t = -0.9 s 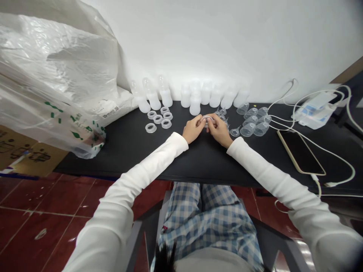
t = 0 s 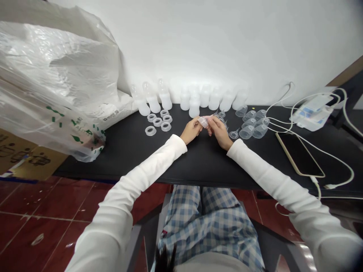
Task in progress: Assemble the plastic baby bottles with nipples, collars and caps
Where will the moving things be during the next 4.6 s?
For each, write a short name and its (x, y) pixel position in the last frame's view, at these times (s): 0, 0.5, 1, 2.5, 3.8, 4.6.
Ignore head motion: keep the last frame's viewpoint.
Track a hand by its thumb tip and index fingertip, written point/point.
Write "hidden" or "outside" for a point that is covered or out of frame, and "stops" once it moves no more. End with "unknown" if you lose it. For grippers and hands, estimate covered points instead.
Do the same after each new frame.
frosted baby bottle: (195, 106) (195, 106) (195, 105) (192, 122) (193, 123) (195, 125)
translucent collar ring: (204, 122) (210, 121) (210, 121) (206, 121) (206, 124) (211, 126)
clear silicone nipple: (208, 120) (215, 119) (214, 119) (211, 121) (212, 125) (216, 126)
left hand: (205, 121)/(202, 125) (194, 117)/(190, 109) (199, 113)/(190, 110) (188, 108)/(187, 118) (188, 109)/(189, 119) (193, 121)/(193, 120)
right hand: (209, 117)/(205, 119) (216, 113)/(214, 120) (215, 115)/(216, 120) (208, 128)/(207, 123) (205, 131)/(205, 120) (209, 128)/(208, 124)

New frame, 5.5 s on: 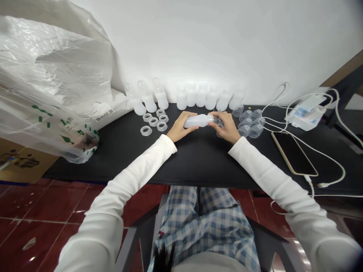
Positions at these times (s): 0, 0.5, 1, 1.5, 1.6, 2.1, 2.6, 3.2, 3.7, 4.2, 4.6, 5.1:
frosted baby bottle: (196, 121) (199, 118) (196, 118) (192, 116) (192, 116) (193, 117) (191, 116) (188, 123) (189, 125) (196, 123) (177, 106) (171, 99)
translucent collar ring: (210, 120) (212, 118) (208, 116) (202, 114) (202, 114) (203, 115) (205, 114) (202, 121) (204, 126) (208, 123) (177, 98) (170, 92)
clear silicone nipple: (216, 120) (217, 119) (214, 116) (207, 113) (207, 113) (209, 115) (211, 114) (209, 121) (209, 127) (214, 122) (176, 93) (169, 86)
clear bottle cap: (238, 110) (238, 110) (238, 110) (238, 110) (236, 112) (234, 114) (224, 109) (212, 121) (211, 126) (214, 122) (176, 93) (169, 86)
left hand: (198, 127)/(196, 115) (196, 125)/(200, 115) (197, 124)/(198, 115) (194, 121)/(191, 112) (194, 121)/(191, 112) (195, 121)/(193, 113) (193, 120)/(192, 111) (189, 113)/(189, 118) (189, 116)/(191, 122) (201, 130)/(199, 118) (183, 112)/(175, 106) (177, 106)/(169, 103)
right hand: (207, 123)/(207, 115) (208, 122)/(209, 113) (222, 111)/(216, 112) (232, 115)/(238, 104) (232, 115)/(237, 105) (232, 112)/(233, 109) (219, 110)/(219, 102) (207, 127)/(209, 118) (208, 118)/(211, 126) (225, 108)/(216, 121) (214, 119)/(208, 126) (208, 123)/(206, 132)

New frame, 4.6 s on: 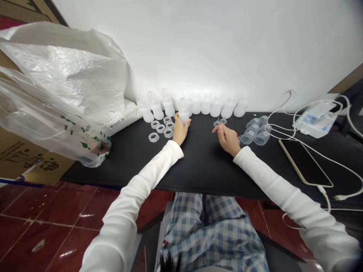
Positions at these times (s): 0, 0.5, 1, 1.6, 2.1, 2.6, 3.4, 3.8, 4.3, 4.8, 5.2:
frosted baby bottle: (184, 115) (178, 108) stops
translucent collar ring: (183, 107) (177, 101) stops
clear silicone nipple: (183, 102) (176, 96) stops
clear bottle cap: (183, 103) (176, 96) stops
frosted baby bottle: (189, 105) (189, 105) (189, 105) (188, 102) (195, 117) (201, 116) stops
translucent collar ring: (168, 133) (168, 133) (168, 133) (168, 133) (168, 133) (168, 133) (192, 131) (198, 128) (202, 128) (207, 135) (209, 134)
left hand: (189, 119)/(181, 114) (183, 114)/(175, 111) (183, 113)/(173, 104) (193, 99)/(194, 93) (200, 105)/(197, 104) (206, 109)/(204, 106) (192, 135)/(192, 130) (200, 129)/(198, 126) (200, 125)/(200, 127) (207, 129)/(205, 132) (208, 131)/(209, 131)
right hand: (219, 126)/(213, 133) (213, 130)/(211, 139) (212, 131)/(211, 140) (211, 133)/(211, 141) (216, 127)/(216, 132) (220, 130)/(224, 126) (208, 136)/(204, 131) (208, 138)/(205, 129) (208, 138)/(207, 135) (207, 134)/(208, 134) (208, 131)/(212, 128)

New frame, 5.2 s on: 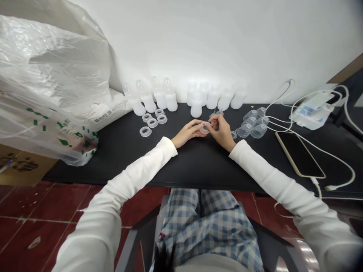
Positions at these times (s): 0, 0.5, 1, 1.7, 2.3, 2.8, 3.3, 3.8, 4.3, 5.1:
left hand: (204, 125)/(205, 124) (205, 127)/(199, 124) (205, 128)/(197, 126) (203, 128)/(198, 126) (203, 127)/(199, 125) (204, 126)/(198, 124) (201, 128)/(199, 128) (201, 128)/(199, 128) (203, 127)/(201, 127) (203, 126)/(198, 124)
right hand: (204, 124)/(208, 121) (203, 127)/(202, 125) (203, 129)/(203, 128) (201, 128)/(204, 129) (199, 126)/(206, 128) (200, 125)/(205, 126) (199, 129)/(206, 129) (199, 129)/(206, 130) (199, 128)/(208, 129) (199, 126)/(206, 126)

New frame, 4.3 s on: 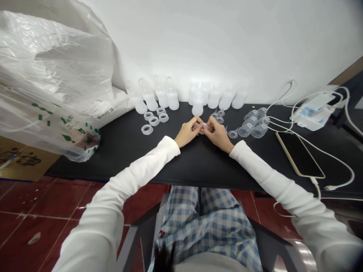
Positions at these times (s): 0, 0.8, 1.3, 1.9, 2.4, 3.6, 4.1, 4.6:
clear silicone nipple: (202, 128) (203, 126) (203, 127) (203, 124) (203, 125) (203, 126) (206, 121) (207, 120)
left hand: (204, 126)/(202, 126) (205, 125)/(200, 123) (203, 126)/(198, 125) (205, 126)/(199, 123) (205, 127)/(199, 124) (206, 123)/(199, 124) (203, 122)/(200, 119) (207, 125)/(203, 118)
right hand: (201, 127)/(209, 128) (201, 125)/(208, 125) (201, 125)/(209, 127) (200, 125)/(206, 125) (200, 125)/(208, 126) (202, 123)/(208, 125) (205, 120)/(204, 123) (207, 120)/(208, 120)

